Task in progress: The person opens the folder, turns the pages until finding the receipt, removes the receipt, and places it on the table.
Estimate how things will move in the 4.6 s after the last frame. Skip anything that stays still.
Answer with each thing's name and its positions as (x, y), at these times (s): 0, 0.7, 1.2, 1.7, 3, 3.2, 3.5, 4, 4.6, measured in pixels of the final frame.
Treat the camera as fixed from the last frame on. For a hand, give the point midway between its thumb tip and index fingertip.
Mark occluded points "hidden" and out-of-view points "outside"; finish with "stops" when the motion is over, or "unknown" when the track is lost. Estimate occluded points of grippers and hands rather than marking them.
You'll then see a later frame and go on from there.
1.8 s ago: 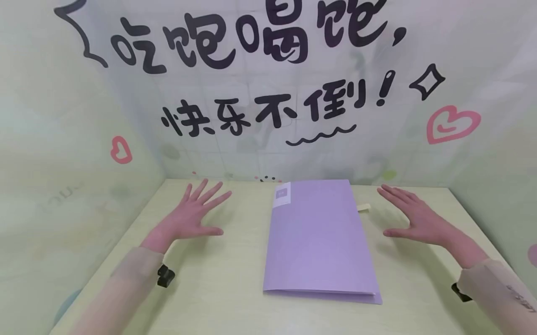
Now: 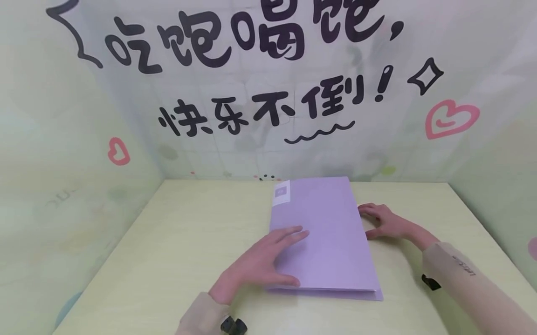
purple folder: (322, 235) (321, 236) (321, 235) (321, 233) (297, 231) (289, 234) (279, 233) (273, 234) (269, 237)
left hand: (296, 258) (322, 275) (317, 275) (314, 273) (267, 243) (258, 236) (241, 227) (210, 227) (172, 237)

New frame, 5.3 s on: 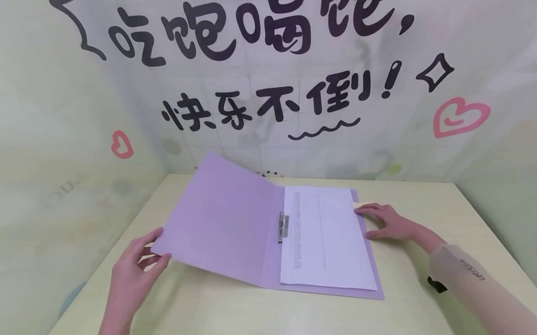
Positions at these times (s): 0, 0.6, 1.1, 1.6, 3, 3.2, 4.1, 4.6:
left hand: (160, 242) (161, 259) (168, 265) (177, 262) stops
right hand: (353, 223) (352, 224) (352, 225) (353, 224) (342, 191) (339, 197) stops

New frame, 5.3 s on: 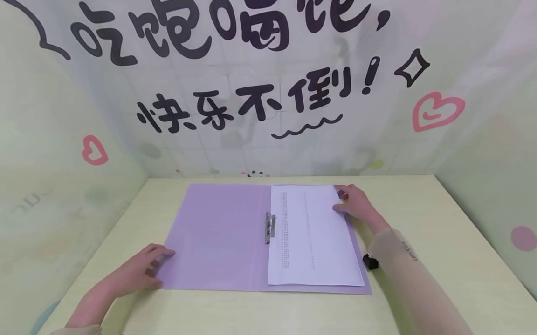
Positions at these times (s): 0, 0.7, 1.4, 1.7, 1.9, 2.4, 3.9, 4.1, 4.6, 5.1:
white printed page: (310, 235) (311, 234) (311, 229) (312, 225) (310, 222) (299, 219) (237, 228) (234, 230) (235, 234) (237, 235)
right hand: (326, 196) (325, 188) (324, 184) (320, 178) (317, 174) (301, 161) (219, 171) (215, 178) (214, 198) (216, 204)

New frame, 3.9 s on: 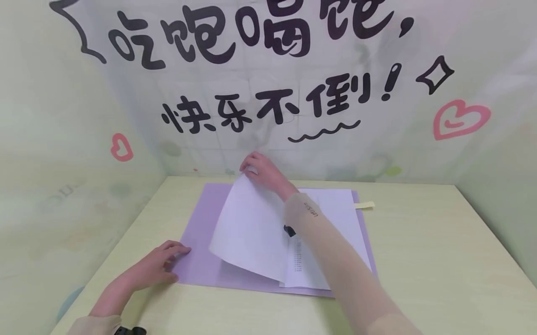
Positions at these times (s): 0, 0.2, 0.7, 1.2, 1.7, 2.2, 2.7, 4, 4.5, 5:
left hand: (177, 265) (179, 265) (177, 264) (179, 264) (179, 265) (180, 264) (179, 265) (221, 278) stops
right hand: (236, 172) (232, 178) (230, 198) (231, 204) (232, 205) (232, 210) (231, 210) (232, 210) (232, 209) (248, 189)

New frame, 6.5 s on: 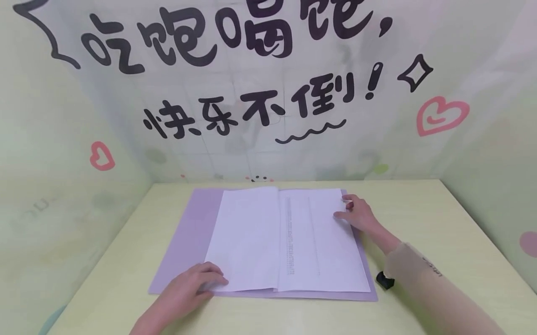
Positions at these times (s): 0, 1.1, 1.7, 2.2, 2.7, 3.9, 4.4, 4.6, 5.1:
white printed page: (246, 240) (246, 238) (244, 238) (244, 238) (243, 239) (238, 241) (232, 243) stops
white printed page: (319, 239) (318, 238) (318, 237) (319, 236) (319, 233) (314, 227) (300, 229) (291, 229) (259, 227)
left hand: (212, 289) (213, 288) (213, 289) (212, 288) (212, 288) (211, 288) (205, 285) (205, 283) (203, 274)
right hand: (331, 206) (332, 208) (334, 200) (333, 203) (334, 200) (321, 178) (294, 167) (280, 165) (241, 168)

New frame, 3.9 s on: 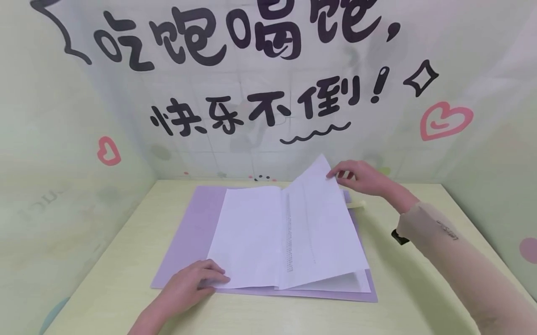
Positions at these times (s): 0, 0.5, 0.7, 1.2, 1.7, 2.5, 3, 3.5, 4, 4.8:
white printed page: (320, 226) (308, 227) (298, 227) (265, 224) (247, 231) (242, 239) (244, 240) stops
left hand: (214, 285) (208, 282) (208, 280) (207, 270) (204, 268) (201, 263) (204, 269) stops
right hand: (325, 179) (299, 168) (285, 165) (246, 167) (224, 180) (218, 206) (219, 211) (223, 211) stops

